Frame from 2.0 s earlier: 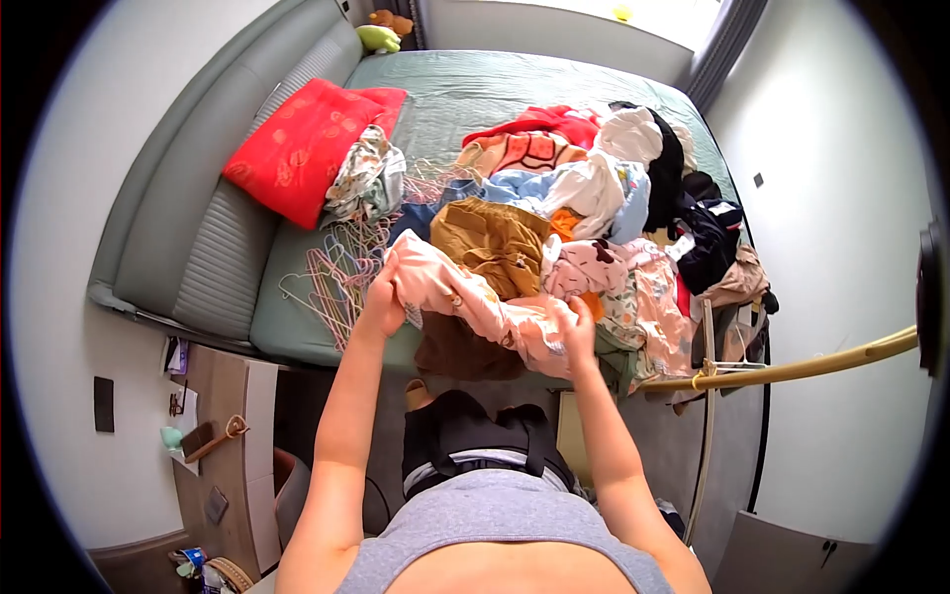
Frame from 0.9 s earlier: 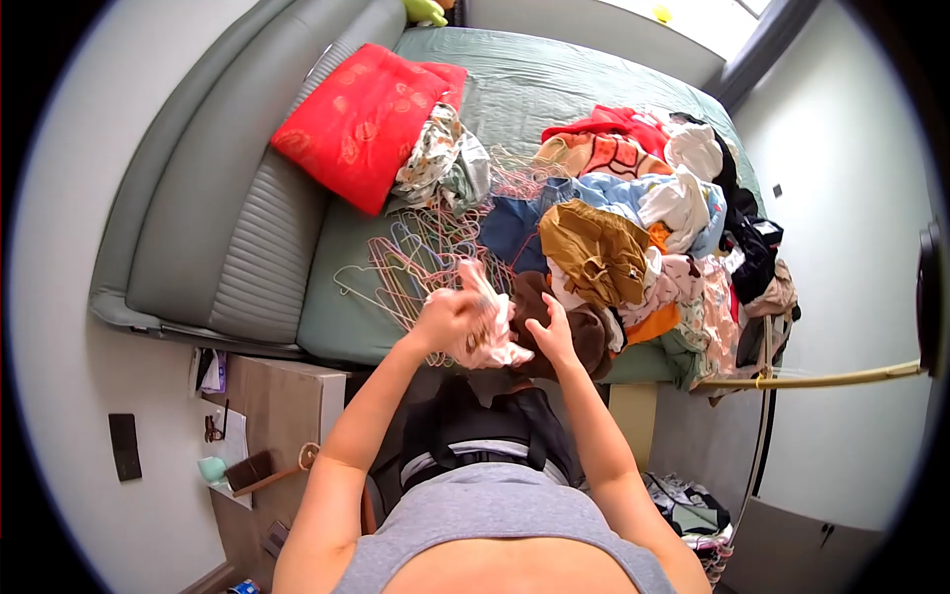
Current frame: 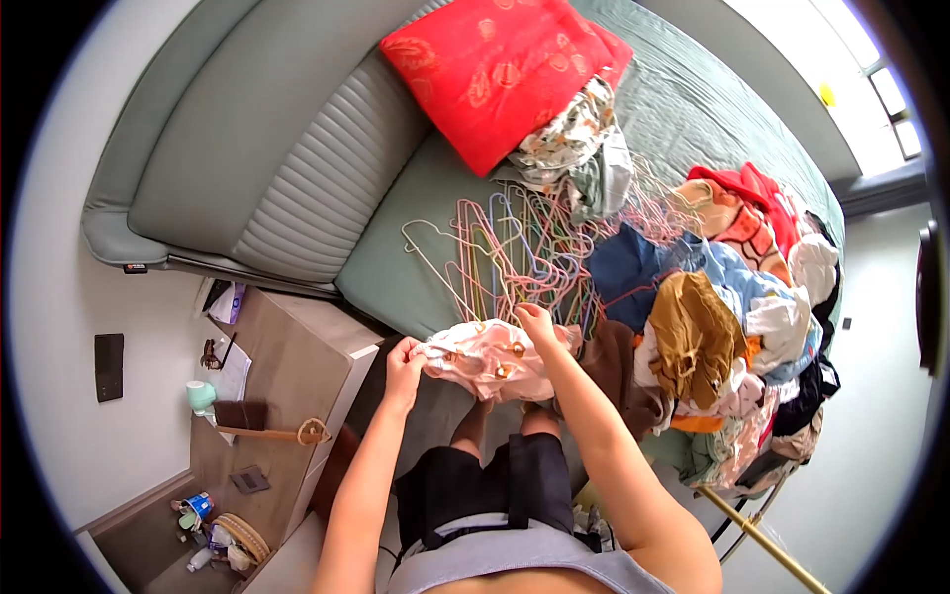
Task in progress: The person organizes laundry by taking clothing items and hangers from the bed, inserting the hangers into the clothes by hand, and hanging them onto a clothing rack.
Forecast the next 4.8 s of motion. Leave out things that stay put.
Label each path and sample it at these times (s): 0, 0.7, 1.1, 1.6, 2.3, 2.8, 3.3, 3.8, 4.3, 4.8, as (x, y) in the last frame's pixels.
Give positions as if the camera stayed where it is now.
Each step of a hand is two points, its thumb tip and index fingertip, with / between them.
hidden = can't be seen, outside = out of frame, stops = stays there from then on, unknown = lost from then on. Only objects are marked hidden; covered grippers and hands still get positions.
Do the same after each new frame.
pink printed pants: (487, 359) (481, 353) (470, 349) (511, 383) (637, 447) (663, 555) (675, 552) (687, 580) (684, 569) (662, 567)
cream white hanger: (453, 275) (455, 274) (453, 267) (624, 353) (681, 528) outside outside outside outside outside
left hand: (424, 359)/(422, 355) (419, 337)/(424, 333) (400, 340)/(408, 339) (471, 336)/(478, 333) (679, 508)/(689, 502) (709, 593)/(713, 587) (731, 581)/(736, 578) (713, 580)/(717, 577) (721, 568)/(727, 562) (666, 586)/(682, 588)
right hand: (515, 307)/(514, 304) (499, 325)/(507, 319) (491, 309)/(497, 316) (628, 354)/(646, 341) (687, 518)/(688, 513) (674, 578)/(691, 576) (646, 588)/(651, 587) outside outside outside/(643, 593)

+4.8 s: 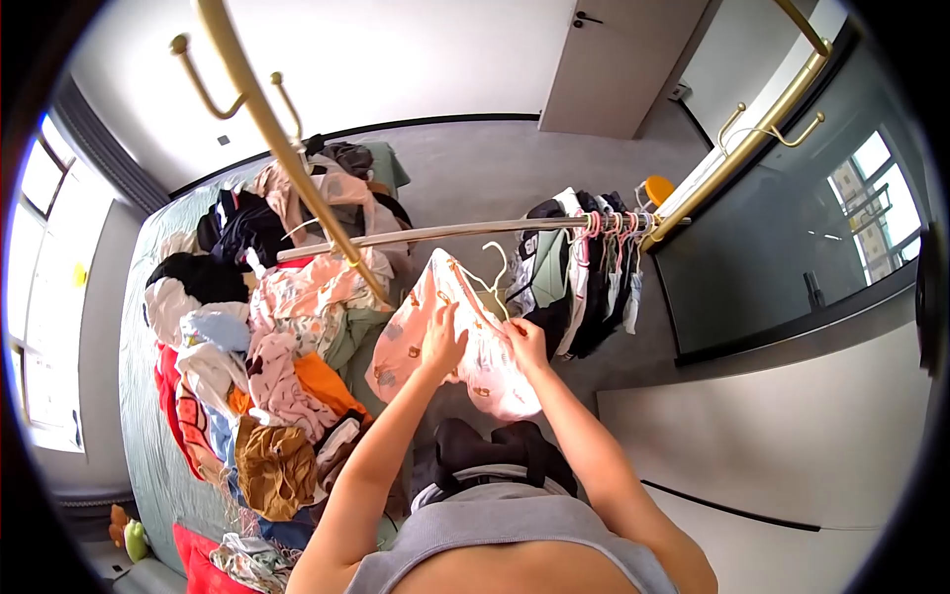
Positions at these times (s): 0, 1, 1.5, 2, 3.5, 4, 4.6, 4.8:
pink printed pants: (457, 334) (543, 283) (525, 293) stops
mustard brown pants: (276, 466) (276, 466) (276, 466) (277, 466) (368, 524) outside outside outside
cream white hanger: (484, 293) (573, 252) hidden hidden hidden hidden hidden hidden
left hand: (466, 331)/(456, 303) (540, 293)/(539, 275) (419, 379)/(406, 368) (282, 500)/(289, 522) (346, 557)/(341, 545) outside outside outside
right hand: (504, 323)/(504, 324) (571, 272)/(572, 276) (451, 323)/(456, 320) (353, 436)/(356, 436) (321, 524)/(332, 528) outside (362, 585)/(365, 581) (372, 570)/(368, 567)

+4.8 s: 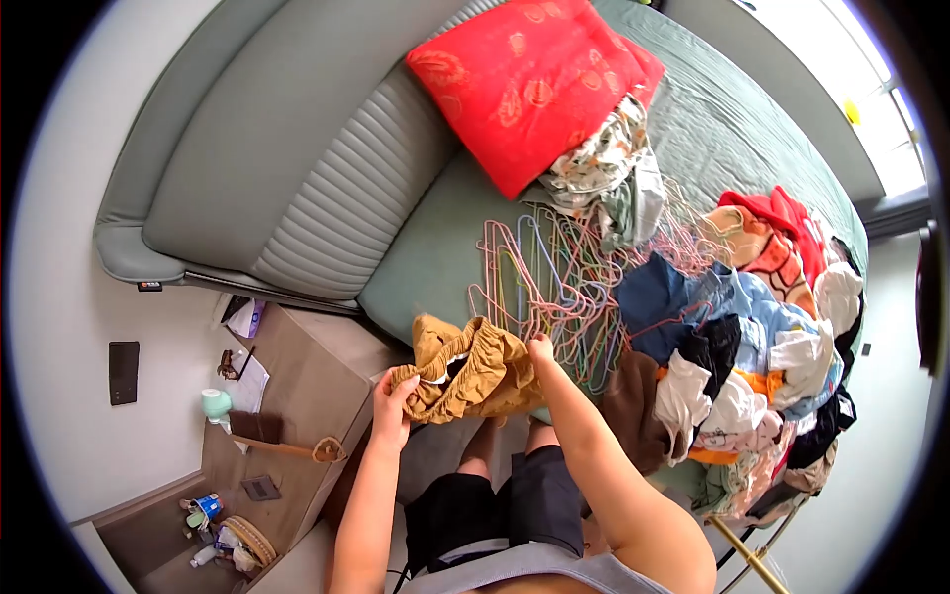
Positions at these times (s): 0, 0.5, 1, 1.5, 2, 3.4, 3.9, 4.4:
mustard brown pants: (468, 371) (465, 368) (477, 378) (504, 371) (561, 370) (649, 544) (658, 547) (673, 525)
pink plastic hanger: (508, 304) (523, 306) (603, 290) (665, 380) (650, 514) outside outside outside
left hand: (413, 379)/(413, 374) (411, 365)/(410, 362) (411, 373)/(411, 366) (471, 331)/(461, 315) (599, 377)/(615, 349) outside outside outside
right hand: (529, 341)/(531, 333) (532, 326)/(544, 321) (605, 333)/(606, 331) (656, 427)/(663, 421) (652, 528)/(657, 521) outside outside outside

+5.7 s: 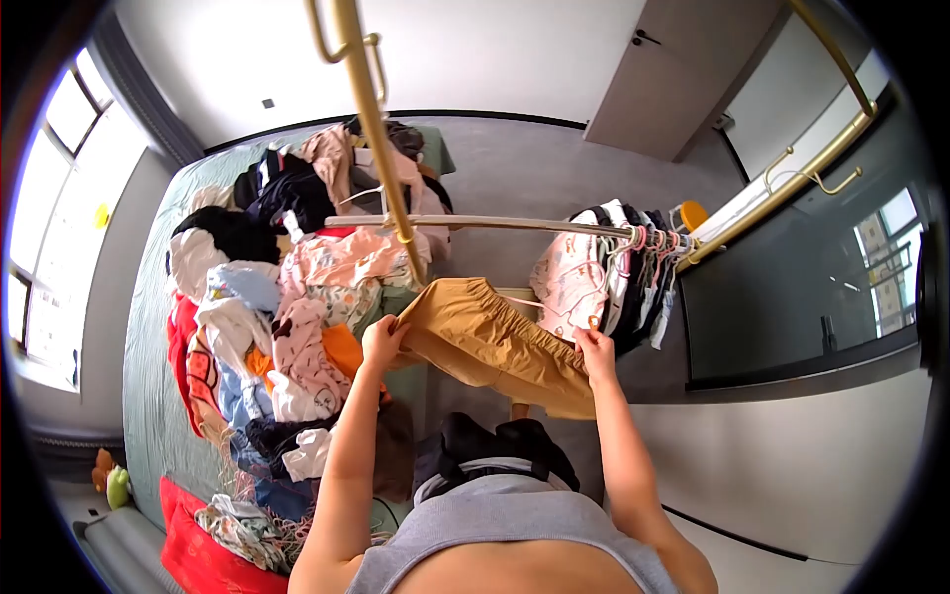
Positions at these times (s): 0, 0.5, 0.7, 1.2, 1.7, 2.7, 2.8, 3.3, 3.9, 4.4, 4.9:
mustard brown pants: (497, 345) (555, 302) (569, 277) (563, 271) stops
brown fleece vest: (389, 448) (389, 448) (389, 448) (389, 448) (389, 448) (361, 472) (368, 471) (365, 489) (381, 573) (378, 590) (377, 584)
pink plastic hanger: (542, 309) (572, 258) (597, 253) (616, 248) hidden hidden hidden hidden hidden hidden hidden
left hand: (407, 325)/(399, 323) (565, 290)/(572, 277) (592, 283)/(598, 269) (589, 287)/(592, 277) (463, 359)/(460, 349) (323, 470)/(311, 467) (335, 475)/(320, 488) (335, 505)/(328, 503) outside stops
right hand: (576, 329)/(572, 339) (578, 282)/(572, 279) (597, 264)/(592, 264) (607, 269)/(612, 272) (488, 314)/(503, 322) (344, 462)/(334, 463) (344, 478)/(332, 482) (326, 509)/(321, 509) (335, 556)/(339, 558) (359, 552)/(333, 534) (325, 527)/(316, 522)

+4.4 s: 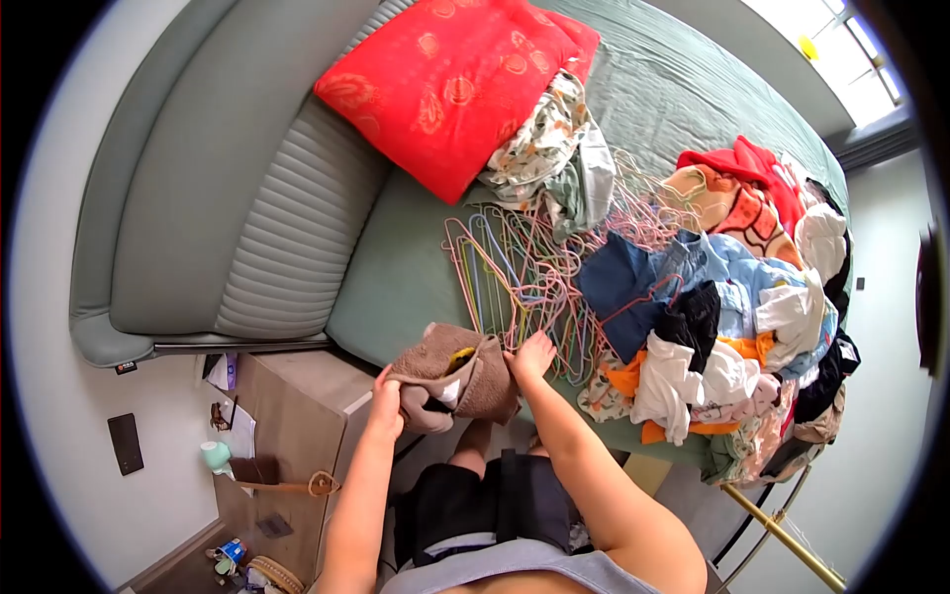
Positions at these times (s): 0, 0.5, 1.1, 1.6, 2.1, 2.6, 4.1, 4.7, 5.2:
brown fleece vest: (453, 379) (464, 382) (611, 388) (639, 390) (639, 407) (627, 400) (628, 428) (548, 429) (640, 456)
pink plastic hanger: (520, 304) (552, 316) (717, 363) (729, 361) (711, 359) (749, 416) (698, 481) (603, 414) (619, 462)
bunch of pastel wire hangers: (512, 279) (534, 296) (693, 317) (708, 320) (697, 320) (703, 331) stops
left hand: (401, 373)/(407, 358) (415, 378)/(424, 366) (625, 380)/(633, 368) (654, 391)/(654, 380) (650, 414)/(659, 397) (649, 376)/(654, 359) (692, 481)/(691, 473) (608, 489)/(609, 489) (598, 493)/(605, 495)
right hand: (506, 353)/(543, 330) (573, 345)/(586, 338) (741, 378)/(752, 367) (746, 381)/(753, 380) (729, 388)/(732, 389) (735, 426)/(749, 427) (653, 429)/(681, 439) (565, 374)/(566, 354) (706, 462)/(694, 451)

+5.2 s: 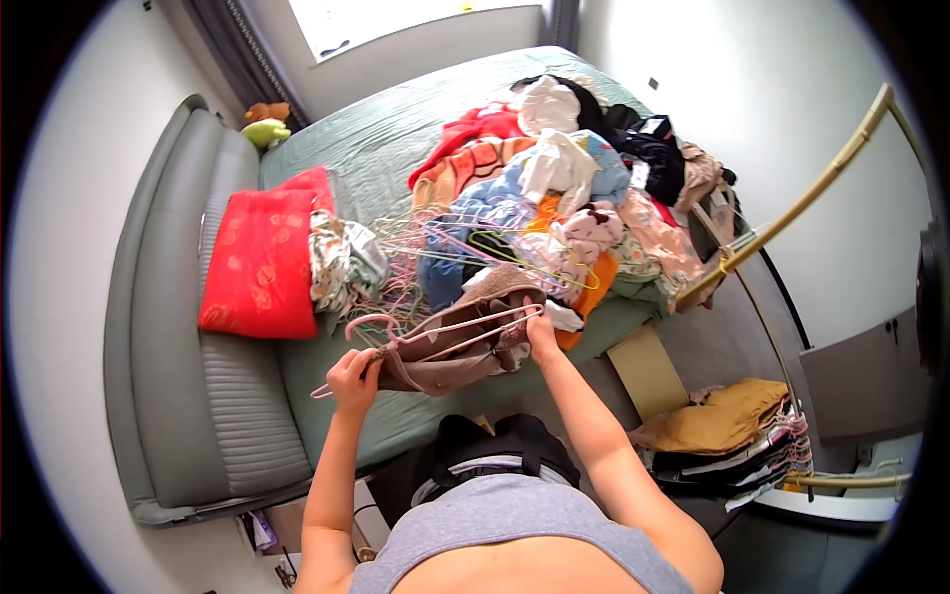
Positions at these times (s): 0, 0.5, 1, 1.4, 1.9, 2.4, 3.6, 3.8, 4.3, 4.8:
brown fleece vest: (459, 339) (572, 353) (635, 387) (655, 381) (689, 373) (690, 382) (723, 413) stops
pink plastic hanger: (416, 346) (566, 327) (695, 382) (709, 346) (739, 334) (758, 366) hidden hidden hidden hidden
small white garment: (552, 309) (552, 309) (552, 309) (552, 309) (552, 309) (552, 309) (552, 309) (552, 309) (521, 302) (514, 297)
left hand: (377, 357)/(374, 352) (540, 334)/(541, 325) (671, 374)/(679, 367) (672, 320)/(688, 314) (730, 341)/(729, 322) (744, 326)/(742, 318) (745, 378)/(744, 367) (697, 342)/(694, 333) (511, 310)/(486, 309) (488, 313)/(490, 308)
right hand: (526, 298)/(520, 304) (622, 394)/(621, 390) (694, 388)/(693, 385) (722, 368)/(719, 372) (739, 357)/(728, 362) (760, 384)/(749, 387) (755, 397)/(750, 409) (720, 359)/(717, 373) (618, 314)/(619, 327) (584, 311)/(585, 322)

